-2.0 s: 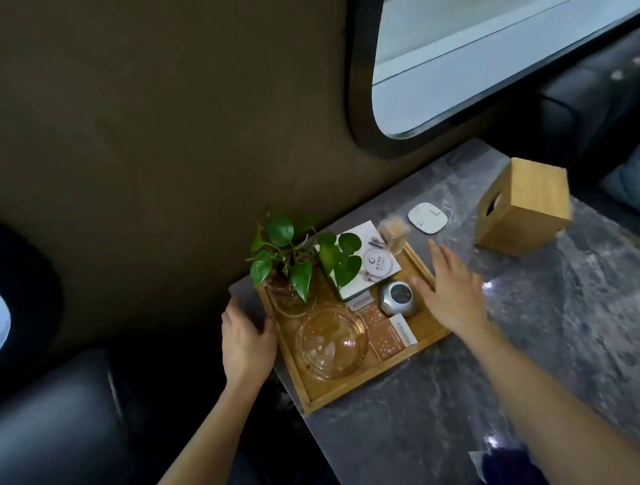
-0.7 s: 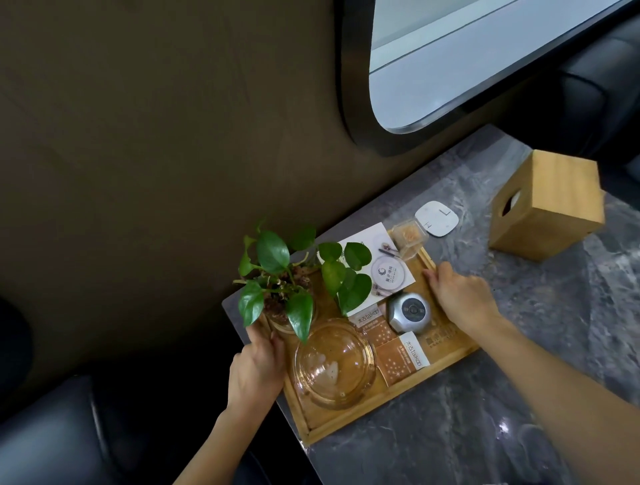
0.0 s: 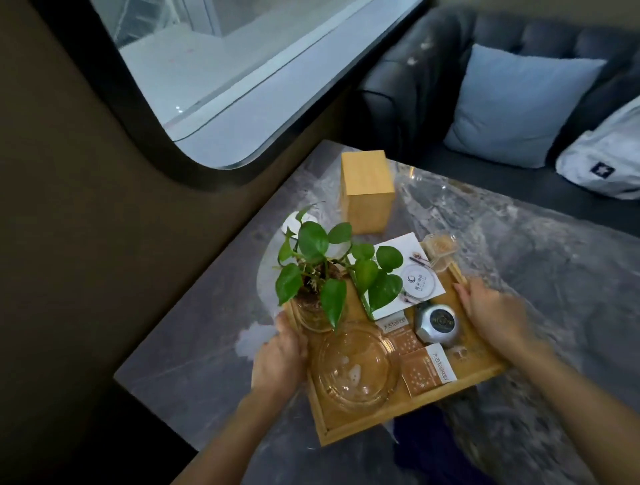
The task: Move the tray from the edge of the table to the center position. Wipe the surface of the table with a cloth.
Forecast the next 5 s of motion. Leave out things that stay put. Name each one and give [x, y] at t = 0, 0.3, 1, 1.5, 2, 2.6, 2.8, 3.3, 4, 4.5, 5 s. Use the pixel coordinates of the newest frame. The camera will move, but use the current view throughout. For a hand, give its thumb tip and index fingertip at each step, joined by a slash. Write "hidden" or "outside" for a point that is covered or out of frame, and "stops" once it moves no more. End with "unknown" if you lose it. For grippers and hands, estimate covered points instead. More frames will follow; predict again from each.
wooden tray with plant and small items: [390, 345] [439, 325] [472, 283] [469, 283] [468, 268] stops
purple cloth: [432, 448] [432, 448] [432, 448] [432, 448] [432, 448] [432, 448] [436, 467] [421, 446] [376, 336] [380, 324] [324, 310]
left hand: [299, 330]/[284, 311] [355, 287]/[348, 283] [415, 234]/[402, 234] [405, 238]/[395, 239] [416, 269]/[395, 253] [451, 461]/[429, 400] [446, 473]/[430, 414] [408, 432]/[409, 413] [203, 361]/[169, 344] [183, 346]/[158, 332] [180, 345]/[160, 334]
right hand: [458, 288]/[473, 297] [525, 286]/[538, 296] [559, 272]/[573, 283] [553, 275]/[568, 281] [547, 287]/[573, 264] [454, 464]/[463, 408] outside/[441, 430] [426, 484]/[429, 437] [374, 343]/[383, 317] [370, 303]/[372, 293] [303, 276]/[315, 272]

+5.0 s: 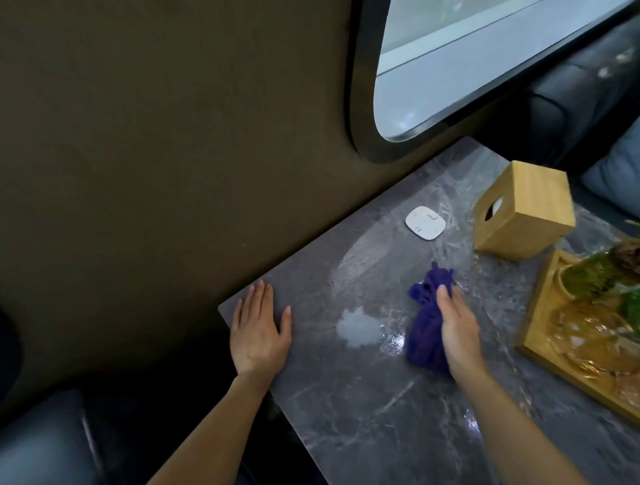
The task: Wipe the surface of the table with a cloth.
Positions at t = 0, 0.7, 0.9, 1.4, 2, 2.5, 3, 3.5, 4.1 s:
purple cloth: [428, 322] [331, 341] [334, 346] [423, 298] [312, 356] [270, 440] [410, 367] [563, 475] outside
left hand: [289, 305]/[264, 284] [271, 309]/[262, 282] [267, 311]/[262, 282] [266, 308]/[262, 282] [270, 302]/[267, 277] [276, 307]/[268, 279] [314, 313]/[296, 283] [541, 442]/[545, 384] outside/[603, 473]
right hand: [436, 283]/[438, 281] [316, 371]/[306, 326] [333, 353]/[335, 311] [415, 295]/[428, 260] [310, 366]/[307, 323] [269, 439]/[245, 400] [415, 378]/[402, 332] outside/[595, 443] outside

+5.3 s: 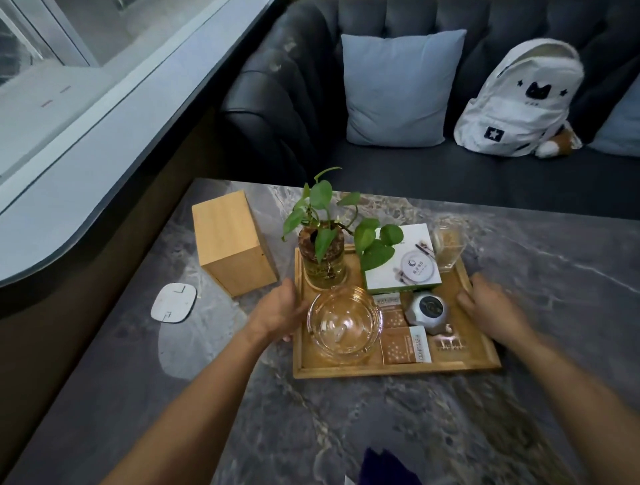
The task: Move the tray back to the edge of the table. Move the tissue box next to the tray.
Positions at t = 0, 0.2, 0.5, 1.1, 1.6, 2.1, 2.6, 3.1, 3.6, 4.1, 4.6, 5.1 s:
wooden tray with plant and small items: [390, 313] [390, 316] [389, 332] [291, 401] [174, 473] [167, 474] [156, 481] [145, 472] [122, 460] [106, 463] stops
left hand: [320, 293]/[298, 294] [314, 296]/[293, 294] [300, 318]/[280, 322] [134, 482]/outside outside outside outside outside outside outside [95, 371]/[93, 344] [204, 230]/[172, 220]
right hand: [459, 292]/[470, 295] [459, 293]/[470, 298] [465, 308]/[475, 315] [349, 352]/[360, 356] [159, 384]/[179, 369] [136, 389]/[153, 371] [145, 465]/[163, 392] [196, 440]/[167, 396] [176, 438]/[147, 381] [175, 417]/[165, 372] [203, 313]/[204, 292] [227, 227]/[267, 191]

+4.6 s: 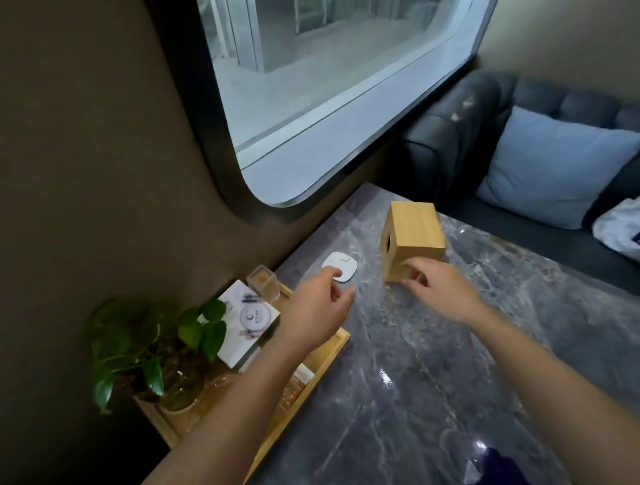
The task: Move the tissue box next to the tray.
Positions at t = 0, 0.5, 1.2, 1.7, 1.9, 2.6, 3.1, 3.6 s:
wooden tissue box: [412, 239] [412, 239] [398, 253] [403, 261] [408, 262] [385, 264] [339, 271] [332, 267]
left hand: [354, 280]/[342, 264] [417, 220]/[383, 205] [432, 255]/[401, 223] [438, 292]/[426, 275] [419, 256]/[408, 243] [359, 248]/[357, 251] [312, 255]/[311, 256] [352, 298]/[328, 273]
right hand: [403, 277]/[400, 264] [429, 225]/[461, 210] [430, 269]/[421, 263] [426, 292]/[412, 284] [438, 278]/[434, 275] [414, 256]/[410, 260] [367, 263]/[370, 265] [368, 264]/[359, 261]

